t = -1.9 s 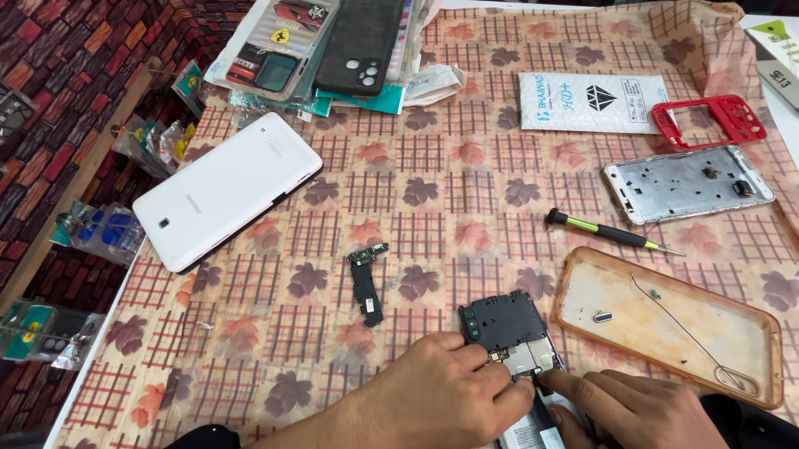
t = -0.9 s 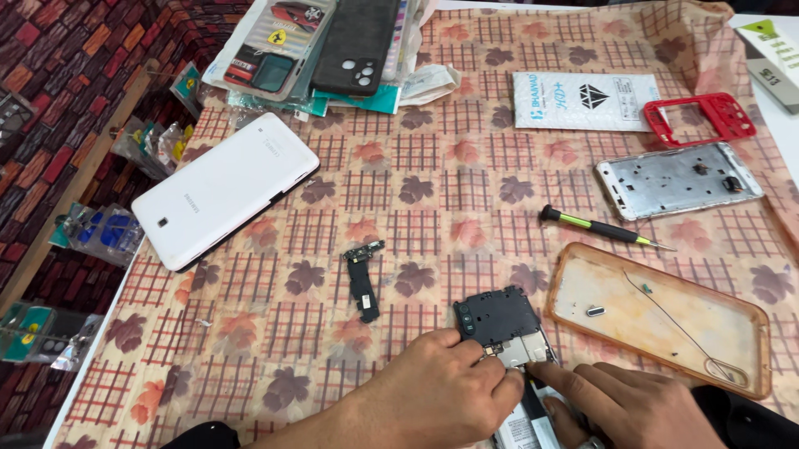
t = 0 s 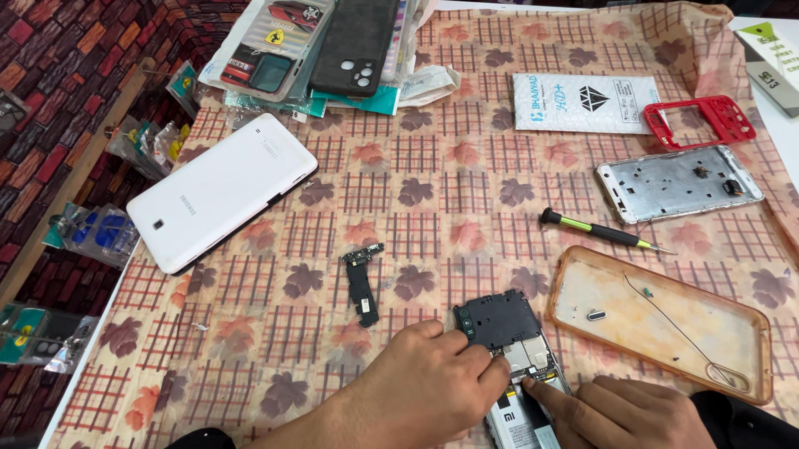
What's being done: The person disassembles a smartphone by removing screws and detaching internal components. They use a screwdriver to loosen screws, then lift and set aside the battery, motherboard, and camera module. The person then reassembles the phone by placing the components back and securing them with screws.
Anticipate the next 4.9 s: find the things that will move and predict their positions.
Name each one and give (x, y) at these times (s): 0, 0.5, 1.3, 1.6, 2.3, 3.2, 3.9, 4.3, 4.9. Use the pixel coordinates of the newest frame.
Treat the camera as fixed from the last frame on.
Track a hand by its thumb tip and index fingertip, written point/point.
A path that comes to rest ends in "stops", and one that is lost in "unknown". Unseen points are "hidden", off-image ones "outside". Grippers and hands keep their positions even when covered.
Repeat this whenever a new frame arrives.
silver precision screwdriver: hidden hidden hidden hidden hidden hidden (634, 347) (607, 324) (600, 331)
left hand: (469, 393)/(474, 379) (466, 407)/(472, 386) (498, 406)/(483, 378) (494, 422)/(471, 405) (490, 409)/(488, 387) (479, 423)/(471, 395) (465, 322)/(460, 303) (476, 366)/(492, 305) (479, 344)/(483, 333)
right hand: (565, 398)/(537, 374) (575, 411)/(538, 375) (571, 401)/(537, 369) (574, 413)/(536, 371) (579, 429)/(537, 373) (577, 423)/(537, 371) (610, 365)/(595, 338) (598, 343)/(589, 306) (594, 353)/(579, 306)

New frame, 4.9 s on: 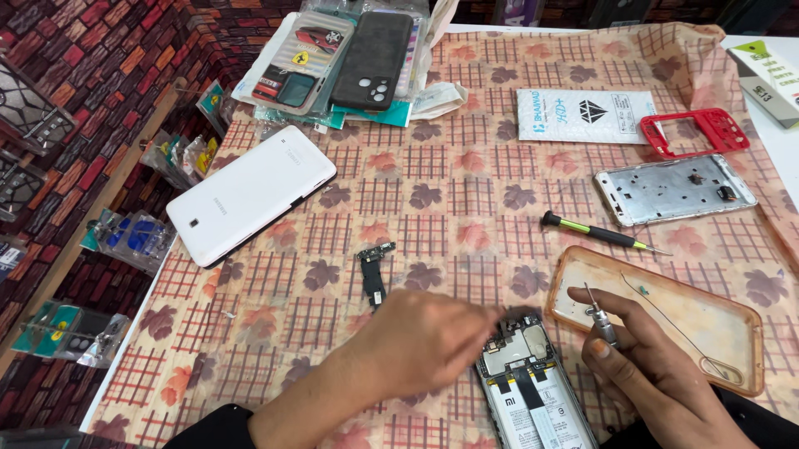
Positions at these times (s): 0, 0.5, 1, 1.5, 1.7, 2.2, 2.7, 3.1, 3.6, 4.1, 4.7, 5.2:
black plastic motherboard cover: (509, 317) (522, 333) (521, 346) (523, 344) (521, 343) (548, 366) (549, 367) (549, 372) (546, 375) (545, 380) (544, 378) (540, 372)
opened Mi smartphone: (526, 384) (526, 384) (526, 384) (536, 389) (534, 388) (557, 406) (556, 408) stops
silver precision screwdriver: (603, 327) (616, 326) (602, 330) (604, 340) (633, 344) (629, 373) (620, 338) (601, 350) (590, 344) (577, 367) (578, 369) (591, 366)
left hand: (487, 332)/(491, 324) (504, 379)/(505, 346) (496, 384)/(530, 306) (491, 388)/(493, 353) (488, 385)/(496, 353) (504, 402)/(522, 376) (505, 403)/(523, 377) (510, 403)/(527, 377) stops
right hand: (597, 346)/(583, 303) (609, 347)/(597, 314) (604, 352)/(589, 315) (607, 369)/(592, 308) (631, 363)/(634, 352) (628, 380)/(607, 356) (599, 365)/(679, 292) (579, 372)/(631, 322) (574, 372)/(617, 317) (568, 389)/(591, 353) (565, 388)/(596, 358) (575, 374)/(627, 346)

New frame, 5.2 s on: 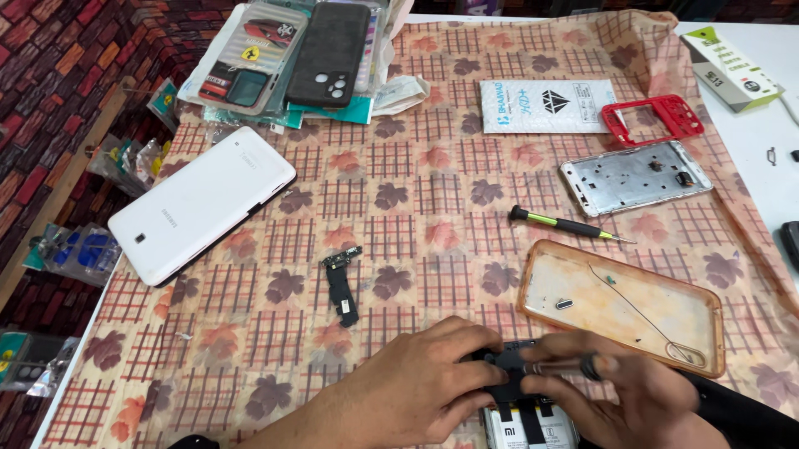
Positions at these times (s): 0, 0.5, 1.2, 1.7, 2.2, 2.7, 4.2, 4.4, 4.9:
black plastic motherboard cover: (509, 374) (509, 373) (513, 371) (525, 373) stops
silver precision screwdriver: (558, 365) (558, 378) (560, 388) (619, 294) (627, 263) (624, 265) (601, 313) (606, 309) (611, 315)
left hand: (478, 413)/(501, 384) (481, 412)/(498, 388) (478, 413)/(498, 388) (476, 414)/(495, 385) (475, 407)/(490, 379) (480, 411)/(496, 387) (509, 432)/(521, 374) stops
right hand: (543, 373)/(591, 344) (536, 390)/(593, 365) (537, 381)/(558, 359) (605, 308)/(691, 257) (620, 286)/(686, 239) (618, 292)/(683, 241) (594, 341)/(651, 284) (599, 335)/(661, 280) (604, 340)/(677, 280)

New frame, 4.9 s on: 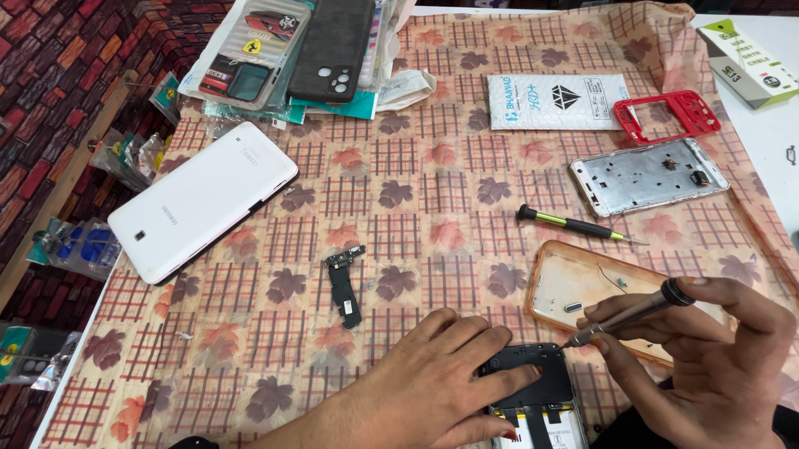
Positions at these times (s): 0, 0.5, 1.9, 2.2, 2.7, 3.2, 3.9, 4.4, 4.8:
silver precision screwdriver: (621, 318) (601, 327) (613, 329) (611, 330) (616, 329) (616, 327) (617, 324) (614, 327) (620, 332)
left hand: (508, 434)/(526, 375) (508, 439)/(525, 380) (510, 444)/(523, 378) (510, 447)/(529, 380) outside/(529, 388) (504, 439)/(510, 390) outside/(519, 390) outside/(524, 388) outside/(526, 386)
right hand: (613, 344)/(691, 283) (595, 348)/(667, 296) (609, 351)/(678, 293) (606, 347)/(677, 290) (608, 350)/(677, 292) (608, 346)/(681, 286) (608, 346)/(682, 286) (603, 349)/(674, 289) (607, 349)/(673, 289)

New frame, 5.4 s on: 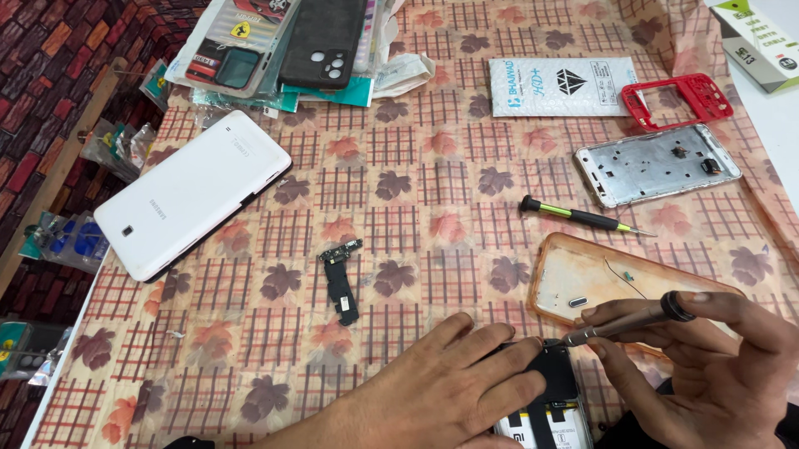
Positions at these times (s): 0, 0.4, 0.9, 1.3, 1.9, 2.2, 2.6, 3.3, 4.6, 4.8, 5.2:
silver precision screwdriver: (622, 324) (620, 327) (618, 325) (619, 327) (587, 312) (572, 316) (562, 317) (564, 338) (602, 360) (595, 356) (592, 350)
left hand: (519, 446)/(532, 377) (515, 444)/(529, 381) (516, 425)/(526, 385) (514, 432)/(525, 386) outside/(515, 391) outside/(500, 398) (521, 444)/(505, 396) (518, 443)/(515, 393) (520, 445)/(525, 385) stops
right hand: (610, 344)/(687, 286) (610, 350)/(685, 292) (609, 349)/(678, 293) (605, 351)/(679, 294) (571, 370)/(562, 341) (566, 370)/(555, 340) (591, 376)/(556, 329) (596, 390)/(560, 340) (590, 383)/(637, 352) (592, 372)/(649, 347) (593, 368)/(634, 344)

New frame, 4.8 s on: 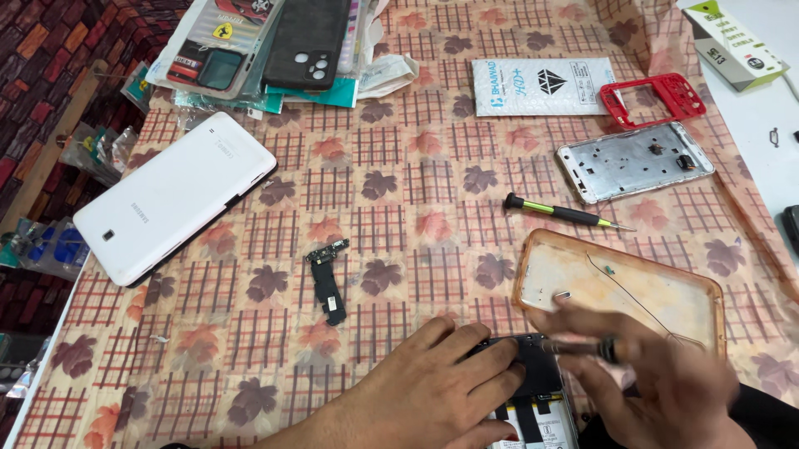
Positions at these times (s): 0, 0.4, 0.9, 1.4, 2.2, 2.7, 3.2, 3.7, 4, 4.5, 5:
silver precision screwdriver: (578, 348) (574, 343) (587, 327) (585, 343) (559, 279) (571, 270) (553, 270) (556, 274) (565, 279) (560, 256) (526, 328)
left hand: (505, 440)/(511, 377) (503, 442)/(508, 378) (507, 434)/(509, 377) (492, 392)/(477, 331) (508, 412)/(495, 374) (511, 402)/(494, 363) (508, 403)/(491, 366) (498, 389)/(493, 364) (496, 388)/(486, 366) (497, 366)/(484, 350) (501, 371)/(510, 362)
right hand: (576, 365)/(628, 337) (576, 361)/(614, 335) (565, 346)/(648, 317) (584, 366)/(632, 335) (560, 318)/(527, 286) (569, 311)/(558, 283) (551, 313)/(538, 287) (569, 320)/(542, 287) (576, 327)/(549, 288) (563, 302)/(562, 281) (530, 380)/(527, 375)

